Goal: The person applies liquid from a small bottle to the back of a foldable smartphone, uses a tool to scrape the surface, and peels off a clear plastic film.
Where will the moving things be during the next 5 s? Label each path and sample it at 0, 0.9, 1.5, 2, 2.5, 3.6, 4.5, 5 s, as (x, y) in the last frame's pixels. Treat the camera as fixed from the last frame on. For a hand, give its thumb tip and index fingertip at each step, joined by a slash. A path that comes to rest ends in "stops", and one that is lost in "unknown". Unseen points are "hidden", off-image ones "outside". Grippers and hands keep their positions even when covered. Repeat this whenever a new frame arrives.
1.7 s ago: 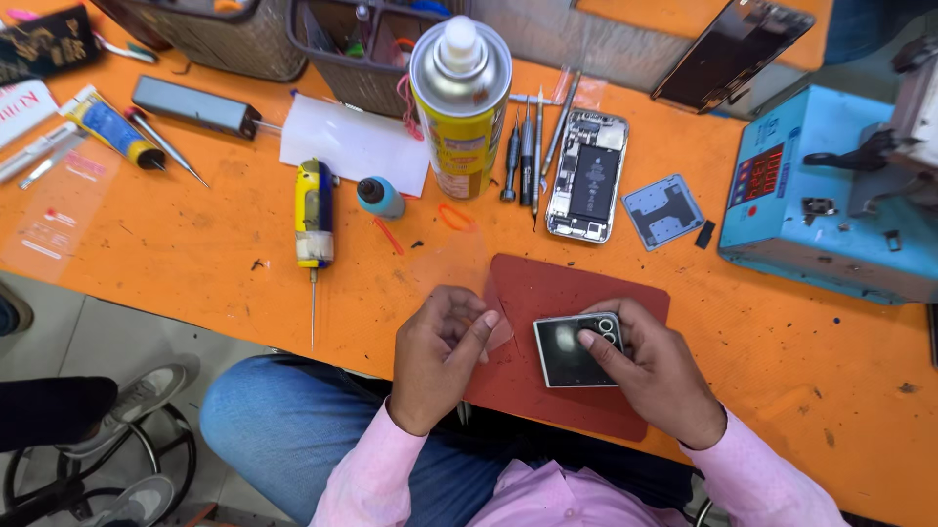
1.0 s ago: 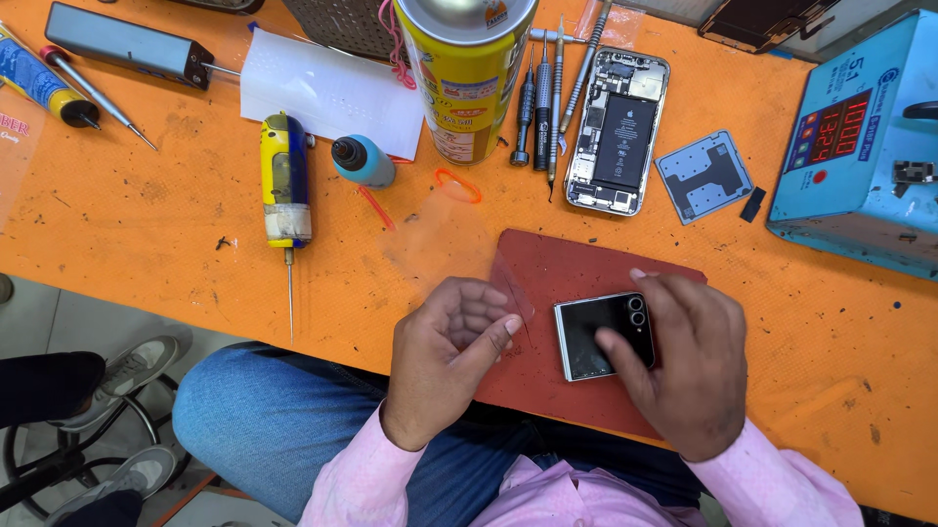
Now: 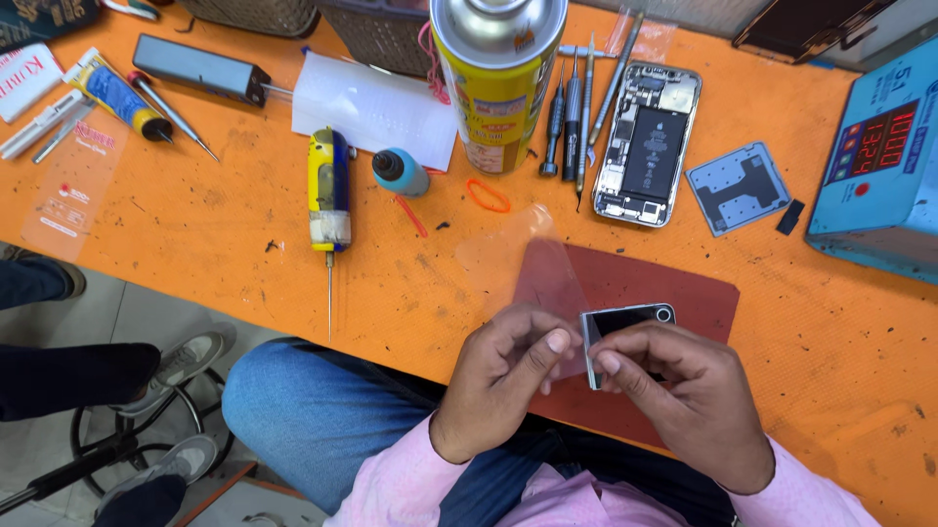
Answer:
clear plastic sheet: (525, 287) (495, 309) (585, 319) (609, 500) (512, 327) (511, 326) (511, 323) (532, 321)
left hand: (560, 338)/(570, 343) (496, 309)/(494, 315) (532, 360)/(531, 304) (580, 468)/(595, 447) (550, 362)/(543, 330) (558, 377)/(549, 368) (561, 381)/(553, 373) (566, 372)/(556, 364)
right hand: (609, 366)/(598, 354) (658, 367)/(657, 361) (651, 348)/(631, 355) (604, 440)/(607, 464) (631, 399)/(622, 307) (609, 391)/(639, 307) (611, 387)/(648, 311) (611, 390)/(646, 315)

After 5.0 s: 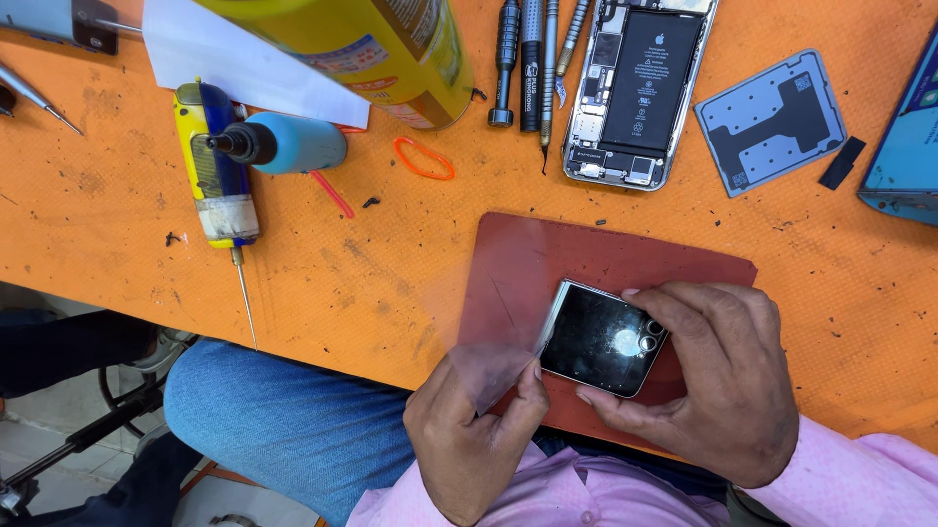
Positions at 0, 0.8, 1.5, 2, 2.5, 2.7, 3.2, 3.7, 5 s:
clear plastic sheet: (491, 307) (472, 284) (488, 267) (501, 239) (528, 225) (522, 221) (501, 229) (475, 226) (480, 308)
left hand: (534, 369)/(519, 362) (541, 361)/(510, 333) (551, 341)/(521, 320) (560, 316)/(529, 299) (569, 302)/(537, 285) (568, 295)/(539, 277) (556, 318)/(543, 279) (535, 306)/(533, 296) (525, 335)/(520, 329)
right hand: (592, 382)/(636, 296) (588, 384)/(633, 296) (590, 387)/(635, 296) (588, 388)/(635, 296) (587, 389)/(635, 294) (587, 388)/(633, 293) (617, 390)/(617, 286) (540, 376)/(625, 288) (576, 393)/(646, 287)

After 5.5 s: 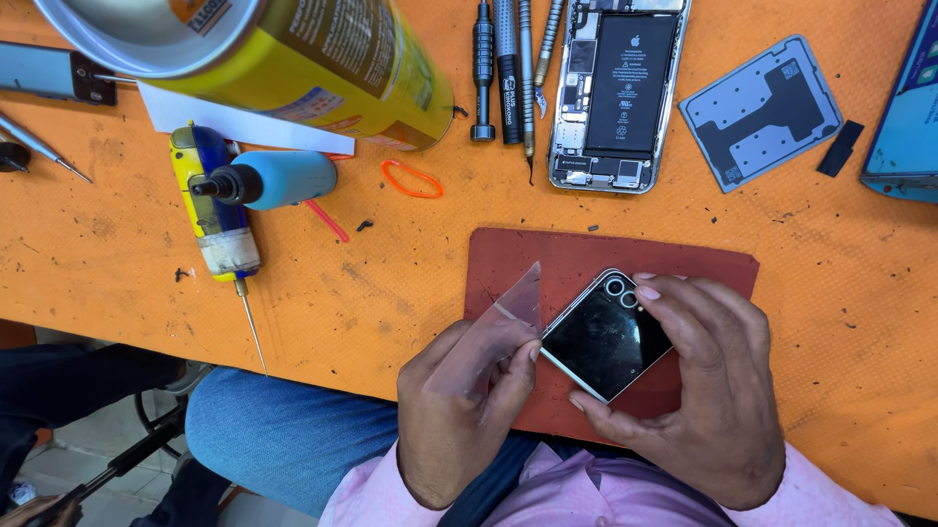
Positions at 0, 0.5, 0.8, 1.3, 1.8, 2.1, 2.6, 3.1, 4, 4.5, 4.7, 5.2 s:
clear plastic sheet: (491, 334) (494, 343) (505, 380) (542, 404) (531, 396) (543, 400) (541, 379) (564, 374) (613, 314) (617, 205) (600, 195) (608, 188)
left hand: (531, 352)/(524, 338) (533, 351)/(526, 335) (532, 360)/(521, 340) (532, 368)/(520, 335) (535, 370)/(520, 334) (533, 367)/(524, 331) (536, 362)/(524, 327) (532, 351)/(527, 324) (573, 316)/(563, 287) (588, 294)/(576, 281) stops
right hand: (576, 399)/(649, 289) (575, 398)/(650, 289) (575, 398)/(653, 288) (576, 396)/(650, 289) (575, 394)/(650, 290) (580, 399)/(650, 292) (575, 392)/(650, 291) (575, 397)/(651, 289) (579, 397)/(656, 287) (577, 394)/(657, 288) (576, 390)/(655, 284) (583, 381)/(658, 278)

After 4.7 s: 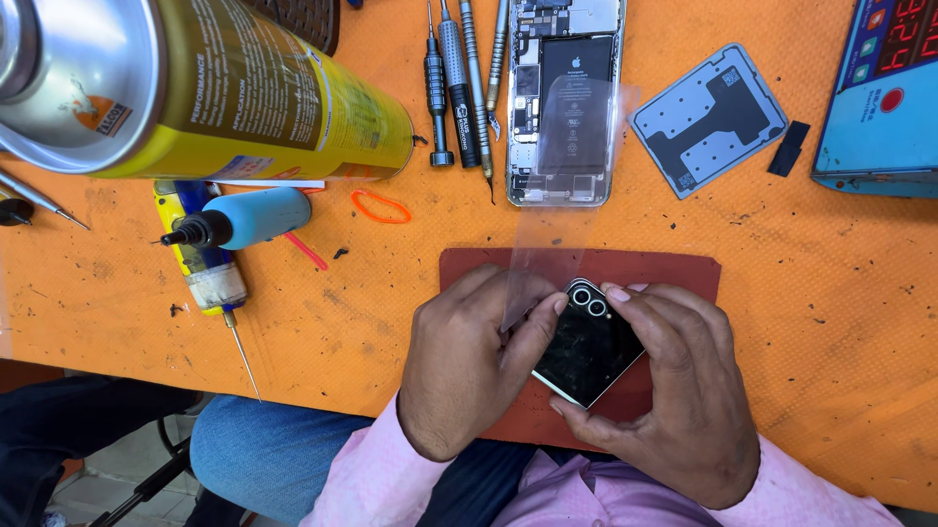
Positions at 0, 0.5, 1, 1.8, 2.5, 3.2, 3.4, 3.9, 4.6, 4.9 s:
clear plastic sheet: (561, 208) (570, 200) (563, 214) (558, 233) (517, 256) (496, 261) (484, 260) (486, 255) (450, 265) (450, 263)
yellow aerosol spray can: (217, 94) (217, 94) (217, 94) (217, 94) (217, 94) (217, 94) (217, 94) (217, 94) (186, 103) (213, 85)
left hand: (557, 305)/(547, 297) (556, 304)/(544, 291) (553, 297)/(546, 290) (537, 323)/(528, 320) (515, 348)/(508, 338) (518, 356)/(504, 329) (512, 361)/(494, 318) (488, 343)/(474, 286) (452, 345)/(428, 279) (456, 348)/(433, 286)
right hand: (558, 400)/(619, 294) (565, 391)/(623, 287) (569, 389)/(618, 288) (567, 389)/(620, 286) (567, 392)/(619, 284) (565, 395)/(619, 291) (560, 409)/(623, 293) (465, 465)/(478, 347) (106, 183)/outside unknown

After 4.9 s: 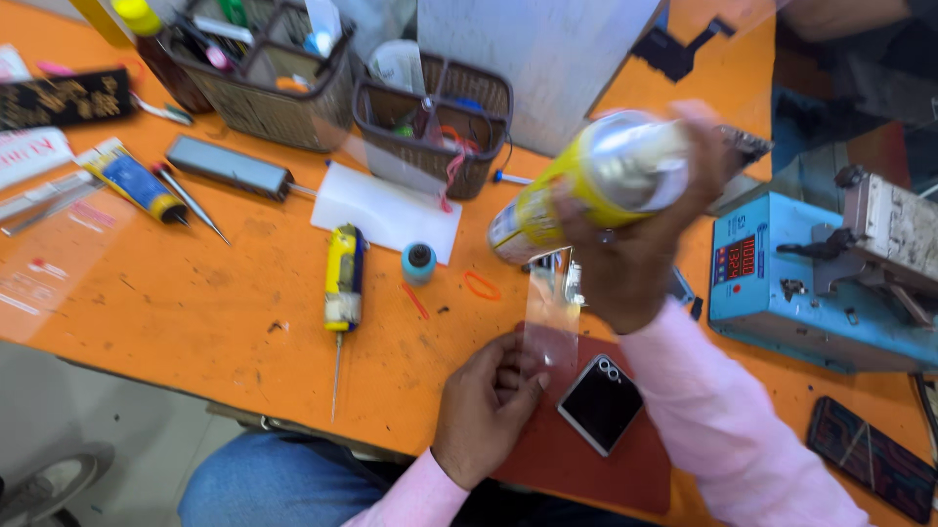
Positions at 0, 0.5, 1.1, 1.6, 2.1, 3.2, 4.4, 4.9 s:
clear plastic sheet: (551, 322) (568, 333) (569, 325) (567, 328) (570, 333) (565, 343) (591, 336) (604, 330)
yellow aerosol spray can: (586, 190) (843, 406) (634, 409) (627, 409) (646, 400) (774, 384) stops
left hand: (543, 379)/(526, 339) (560, 387)/(544, 346) (553, 377)/(546, 339) (552, 379)/(549, 340) (555, 384)/(548, 346) (576, 404)/(567, 397) (579, 398)/(561, 399) (588, 389)/(572, 390)
right hand: (559, 185)/(688, 130) (796, 412)/(846, 349) (623, 459)/(588, 381) (620, 459)/(584, 381) (639, 441)/(613, 368) unknown

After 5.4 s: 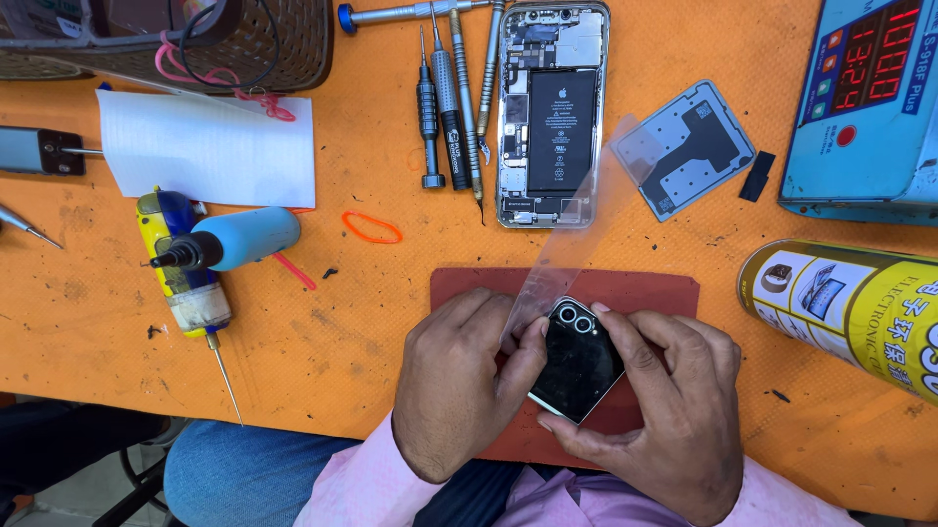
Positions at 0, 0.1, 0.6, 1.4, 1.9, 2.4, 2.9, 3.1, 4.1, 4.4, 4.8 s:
black foldable smartphone: (575, 360) (575, 360) (576, 361) (560, 381) stops
clear plastic sheet: (569, 234) (576, 230) (598, 214) (463, 275) (454, 280) (483, 273) (506, 286) (479, 265) (498, 290) (510, 290) (525, 288)
left hand: (541, 330)/(514, 334) (542, 327)/(514, 333) (548, 315)/(545, 296) (500, 353)/(494, 325) (492, 361)/(487, 347) (491, 358)/(486, 350) (492, 353)/(488, 348) (491, 354)/(490, 343) (484, 378)/(482, 367) (487, 375)/(489, 360) (492, 368)/(493, 356)
right hand: (549, 417)/(605, 312) (549, 417)/(605, 311) (549, 416)/(605, 311) (588, 433)/(554, 327) (572, 461)/(577, 331) (560, 444)/(576, 324) (556, 448)/(580, 322) (516, 456)/(584, 335) (535, 436)/(577, 347) stops

